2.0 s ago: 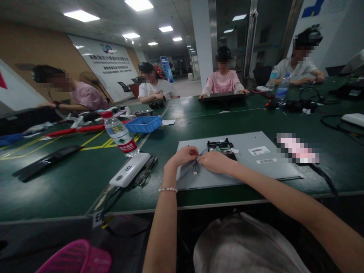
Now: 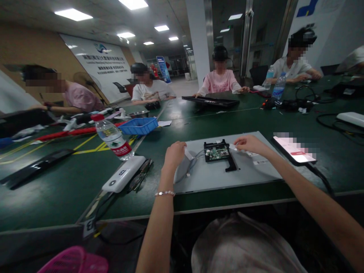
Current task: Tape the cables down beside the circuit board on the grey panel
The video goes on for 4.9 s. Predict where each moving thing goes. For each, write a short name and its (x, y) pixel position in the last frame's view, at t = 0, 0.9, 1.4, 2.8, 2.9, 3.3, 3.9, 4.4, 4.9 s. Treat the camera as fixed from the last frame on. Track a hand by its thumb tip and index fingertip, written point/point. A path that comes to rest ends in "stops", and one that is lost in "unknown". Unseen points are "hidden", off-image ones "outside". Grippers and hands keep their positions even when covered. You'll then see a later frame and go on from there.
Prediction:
small white tape piece: hidden (221, 140) hidden (208, 142) (208, 141) hidden hidden hidden hidden
left hand: (183, 148)/(187, 147) (190, 146)/(191, 141) (195, 147)/(197, 142) (214, 161)/(208, 139) (213, 161)/(208, 138) (214, 161)/(208, 137) (224, 156)/(228, 150) (226, 154)/(232, 146) (227, 155)/(233, 145)
right hand: (238, 148)/(234, 147) (222, 143)/(219, 140) (227, 136)/(226, 137) (212, 143)/(210, 144) (212, 143)/(210, 144) (231, 141)/(230, 141) (242, 147)/(239, 146) (234, 149)/(232, 149) (234, 145)/(233, 145)

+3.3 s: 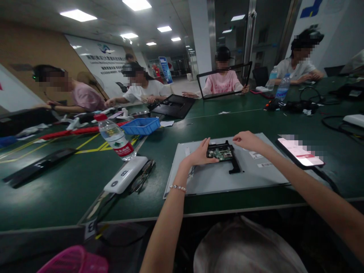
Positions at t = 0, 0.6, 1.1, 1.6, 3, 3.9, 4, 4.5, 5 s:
short white tape strip: hidden (243, 150) (236, 151) (237, 148) (235, 152) stops
left hand: (218, 162)/(211, 138) (228, 157)/(232, 152) (231, 156)/(236, 147) (231, 157)/(238, 147) (231, 158)/(236, 151) (232, 158)/(236, 152) (231, 158)/(236, 152) (213, 143)/(215, 137) (190, 151)/(191, 145)
right hand: (235, 142)/(233, 142) (246, 149)/(243, 147) (238, 150)/(236, 151) (238, 146)/(237, 147) (236, 150)/(235, 149) (239, 150)/(237, 149) (239, 149)/(237, 148) (239, 149)/(236, 148) (237, 153)/(233, 149)

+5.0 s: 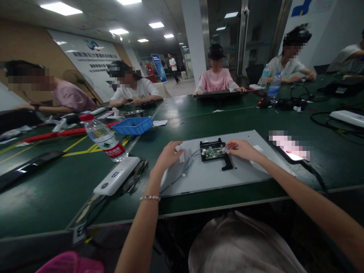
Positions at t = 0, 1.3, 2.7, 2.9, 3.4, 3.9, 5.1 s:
long white tape strip: (181, 155) (188, 153) (189, 160) stops
left hand: (183, 150)/(183, 144) (182, 145)/(182, 144) (188, 158)/(192, 155) (188, 159)/(192, 155) (189, 157)/(194, 154) (191, 161)/(192, 157) (190, 160)/(192, 156)
right hand: (229, 152)/(226, 148) (226, 141)/(220, 137) (196, 171)/(192, 168) (196, 172)/(192, 169) (197, 164)/(194, 165) (193, 173)/(194, 169) (193, 172)/(192, 168)

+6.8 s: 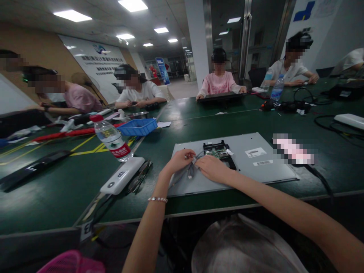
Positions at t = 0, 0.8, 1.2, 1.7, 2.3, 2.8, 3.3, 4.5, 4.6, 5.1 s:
long white tape strip: (194, 161) (194, 161) (194, 162) (196, 163) (190, 159) hidden hidden (189, 156) stops
short white tape strip: (230, 152) (230, 152) (230, 152) (229, 151) (228, 151) (238, 150) stops
small white tape piece: hidden hidden hidden hidden hidden (207, 142) hidden (228, 140) stops
left hand: (192, 158)/(196, 156) (193, 159)/(195, 155) (191, 157)/(192, 154) (192, 158)/(192, 156) (187, 151)/(189, 151) (207, 143)/(208, 142) (209, 142)/(211, 144) (187, 150)/(187, 146) (186, 152)/(187, 148) (184, 149)/(188, 148)
right hand: (200, 169)/(196, 168) (201, 170)/(197, 169) (200, 174)/(202, 175) (214, 154)/(212, 153) (230, 154)/(227, 149) (241, 148)/(239, 148) stops

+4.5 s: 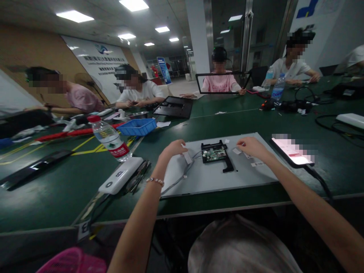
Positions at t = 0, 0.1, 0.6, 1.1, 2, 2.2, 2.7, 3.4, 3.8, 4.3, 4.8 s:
small white tape piece: (226, 141) (226, 141) (226, 141) (226, 141) (215, 138) (206, 142) stops
left hand: (185, 150)/(185, 146) (184, 153)/(185, 149) (182, 149)/(186, 149) (199, 142)/(198, 140) (207, 163)/(204, 141) stops
right hand: (239, 147)/(237, 147) (239, 147)/(237, 147) (239, 147)/(237, 146) (230, 144)/(228, 141) (214, 138)/(213, 139) (211, 142)/(209, 143) (209, 144)/(207, 145) stops

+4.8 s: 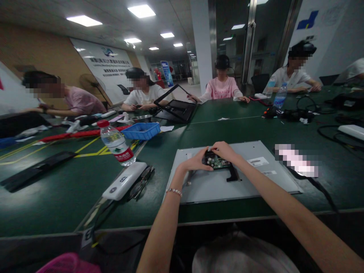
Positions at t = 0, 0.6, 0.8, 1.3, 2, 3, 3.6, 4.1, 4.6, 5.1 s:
left hand: (213, 171)/(209, 147) (213, 171)/(209, 146) (213, 171)/(209, 147) (214, 170)/(210, 147) (216, 158)/(214, 144) (218, 158)/(222, 150) (221, 159)/(227, 153) (231, 169)/(234, 161) (229, 168)/(233, 162) (228, 166)/(233, 163)
right hand: (213, 150)/(211, 152) (213, 151)/(211, 152) (213, 151)/(210, 151) (214, 151)/(211, 151) (243, 161)/(242, 158) (242, 161)/(240, 160) (238, 157)/(236, 156) (235, 160)/(234, 159) (237, 159)/(236, 158) (236, 162)/(235, 162)

